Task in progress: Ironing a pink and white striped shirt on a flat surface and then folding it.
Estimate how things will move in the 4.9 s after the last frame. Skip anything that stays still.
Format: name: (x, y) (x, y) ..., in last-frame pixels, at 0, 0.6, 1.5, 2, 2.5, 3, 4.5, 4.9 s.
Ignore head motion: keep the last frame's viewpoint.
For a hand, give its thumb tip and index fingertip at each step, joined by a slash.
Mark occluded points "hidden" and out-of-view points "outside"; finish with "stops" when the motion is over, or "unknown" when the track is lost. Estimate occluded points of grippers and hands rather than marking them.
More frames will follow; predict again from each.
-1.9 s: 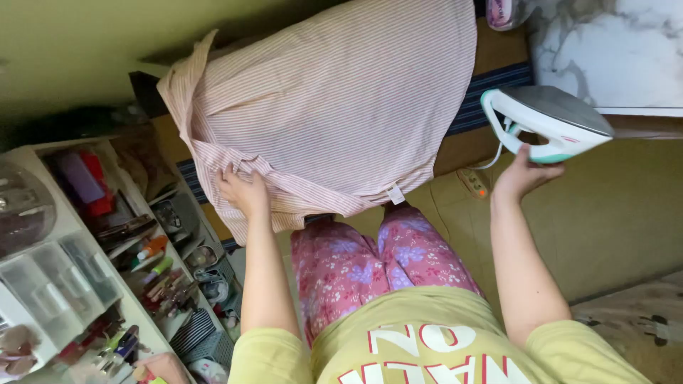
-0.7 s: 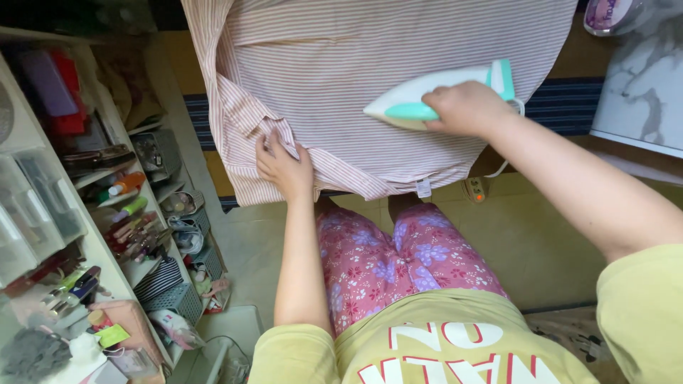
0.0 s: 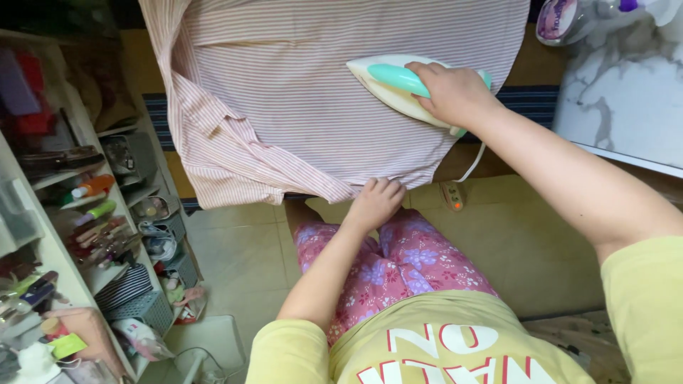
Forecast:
white and mint green iron: (418, 91) (427, 87) (439, 134) (489, 82) (512, 94) (519, 108) (391, 131) (369, 113)
pink and white striped shirt: (326, 85) (323, 90) (322, 87) (335, 85) (335, 85) (335, 85) (341, 74) (338, 67)
left hand: (397, 201)/(402, 186) (416, 205)/(414, 199) (410, 204)/(416, 187) (288, 121)/(270, 105) (269, 121)/(245, 104) (273, 123)/(246, 106) (249, 149)/(229, 118) (243, 157)/(234, 126)
right hand: (414, 98)/(412, 65) (413, 98)/(416, 71) (429, 154)/(428, 134) (495, 75)/(520, 61) (524, 85)/(552, 81) (533, 99)/(560, 94) (383, 152)/(384, 131) (363, 132)/(363, 110)

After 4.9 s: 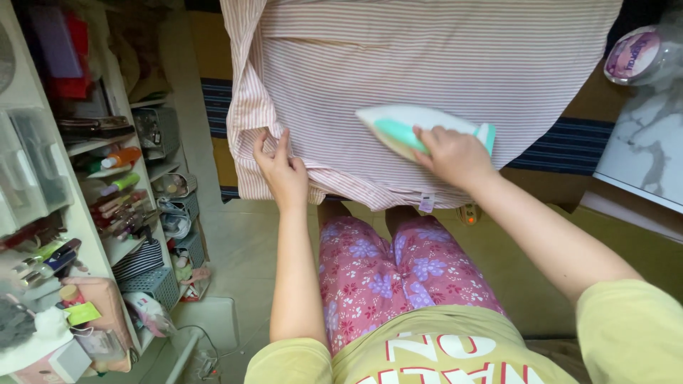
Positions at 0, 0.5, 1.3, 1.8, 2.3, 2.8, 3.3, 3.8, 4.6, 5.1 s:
white and mint green iron: (425, 134) (404, 162) (411, 117) (512, 91) (420, 100) (343, 80) (364, 152) (463, 163) (350, 138) (356, 85)
pink and white striped shirt: (400, 85) (399, 85) (404, 81) (416, 92) (410, 79) (410, 75) (410, 78) (417, 82) (409, 79) (407, 80)
left hand: (290, 160)/(287, 129) (290, 160)/(279, 128) (270, 56)/(212, 36) (250, 58)/(241, 50) (282, 123)/(229, 90) (265, 123)/(225, 97) (253, 127)/(239, 102) (263, 127)/(234, 103) (246, 132)/(234, 128) (247, 130)/(232, 122)
right hand: (415, 152)/(419, 131) (395, 190)/(387, 173) (400, 134)/(406, 114) (522, 85)/(549, 76) (423, 104)/(441, 88) (324, 91)/(332, 71) (359, 182)/(344, 166) (457, 182)/(463, 165) (345, 163)/(329, 147) (343, 94)/(348, 73)

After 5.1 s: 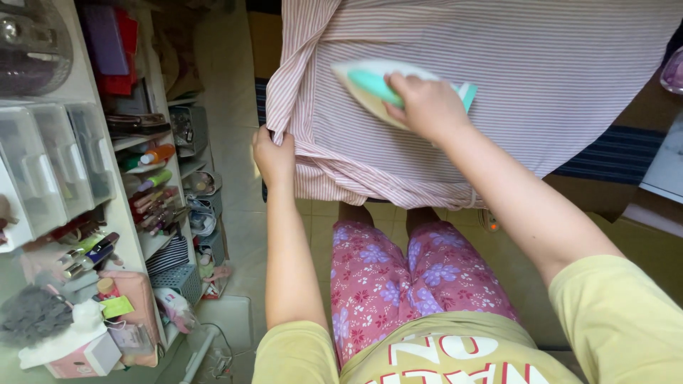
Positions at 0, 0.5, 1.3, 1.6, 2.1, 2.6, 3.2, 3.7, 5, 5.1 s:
white and mint green iron: (401, 94) (480, 116) (599, 134) (629, 136) (634, 136) (651, 172) (664, 187) (645, 214) (641, 238) (642, 238)
pink and white striped shirt: (450, 90) (448, 98) (452, 113) (458, 117) (463, 115) (469, 113) (471, 110) (479, 110) (503, 102) (503, 101)
left hand: (286, 133)/(271, 123) (288, 130)/(275, 127) (483, 211)/(495, 195) (540, 224)/(538, 204) (539, 227)/(542, 218) (536, 226)/(539, 216) (532, 225)/(535, 215) (539, 221)/(541, 214) (592, 137)/(586, 138) (597, 137)/(588, 137)
right hand: (387, 102)/(394, 81) (474, 115)/(492, 99) (605, 130)/(630, 117) (630, 131)/(658, 119) (627, 132)/(653, 117) (637, 176)/(659, 161) (670, 188)/outside (649, 218)/(672, 218) (645, 243)/(666, 246) (647, 244)/(666, 248)

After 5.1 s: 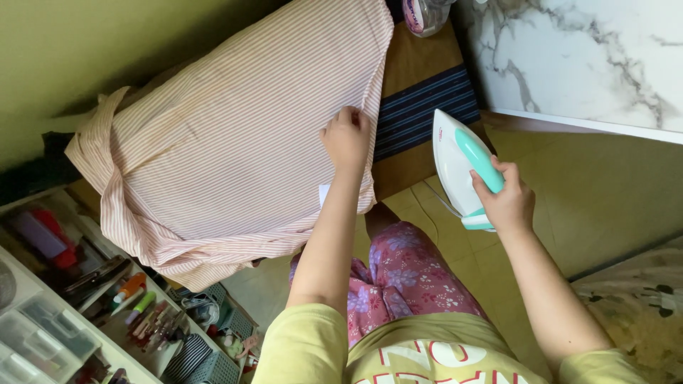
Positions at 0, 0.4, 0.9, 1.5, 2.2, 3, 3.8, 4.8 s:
white and mint green iron: (467, 171) (467, 168) (470, 168) (469, 167) (471, 170) (450, 173) (418, 166) (421, 152)
left hand: (360, 113)/(356, 116) (367, 100)/(364, 93) (361, 90)/(362, 81) (393, 80)/(396, 73) (400, 78)/(403, 80) (409, 71)/(409, 73) (414, 68)/(414, 71) (354, 194)/(335, 167)
right hand: (473, 175)/(495, 167) (474, 175)/(497, 167) (476, 175)/(498, 167) (478, 173)/(501, 168) (476, 177)/(499, 167) (448, 188)/(466, 174) (407, 187)/(407, 163) (422, 155)/(437, 144)

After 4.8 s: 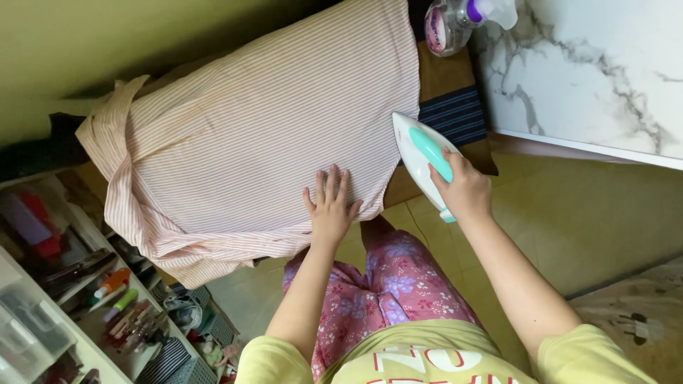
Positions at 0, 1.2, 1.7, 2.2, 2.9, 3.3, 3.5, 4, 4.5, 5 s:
white and mint green iron: (430, 162) (428, 164) (428, 159) (429, 156) (429, 153) (429, 145) (428, 138) (431, 143) (432, 151) (438, 162)
pink and white striped shirt: (267, 147) (249, 147) (249, 141) (250, 139) (252, 138) (251, 138) (248, 138) (250, 141) stops
left hand: (360, 200)/(345, 171) (402, 91)/(413, 88) (398, 79)/(397, 78) (410, 76)/(411, 81) (406, 82)/(408, 90) (407, 78)/(409, 85) (408, 77)/(408, 84) (402, 96)/(400, 80) (402, 109)/(401, 89) (410, 91)/(407, 96)
right hand: (431, 165)/(446, 156) (424, 172)/(437, 157) (422, 170)/(436, 157) (424, 168)/(435, 152) (425, 165)/(436, 150) (425, 155)/(437, 141) (423, 148)/(434, 131) (421, 157)/(429, 139) (424, 165)/(429, 147) (432, 177)/(440, 160)

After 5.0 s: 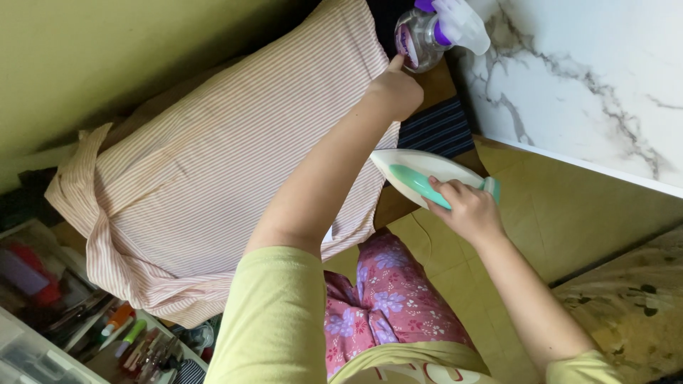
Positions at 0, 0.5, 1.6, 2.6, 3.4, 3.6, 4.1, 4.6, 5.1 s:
white and mint green iron: (432, 182) (434, 185) (426, 163) (429, 156) (432, 162) (437, 159) (439, 179) (440, 201) (440, 170)
pink and white striped shirt: (239, 176) (236, 178) (234, 177) (242, 174) (249, 189) stops
left hand: (396, 103)/(394, 108) (395, 98)/(396, 99) (394, 87)/(402, 93) (324, 178)/(323, 164) (360, 232)/(367, 210) (360, 233)/(366, 211) (361, 235)/(364, 218) stops
right hand: (428, 198)/(434, 181) (431, 200)/(439, 184) (428, 170)/(445, 165) (433, 160)/(450, 148) (437, 162)/(457, 151) (440, 157)/(460, 147) (441, 186)/(451, 171) (441, 216)/(441, 200) (445, 175)/(455, 158)

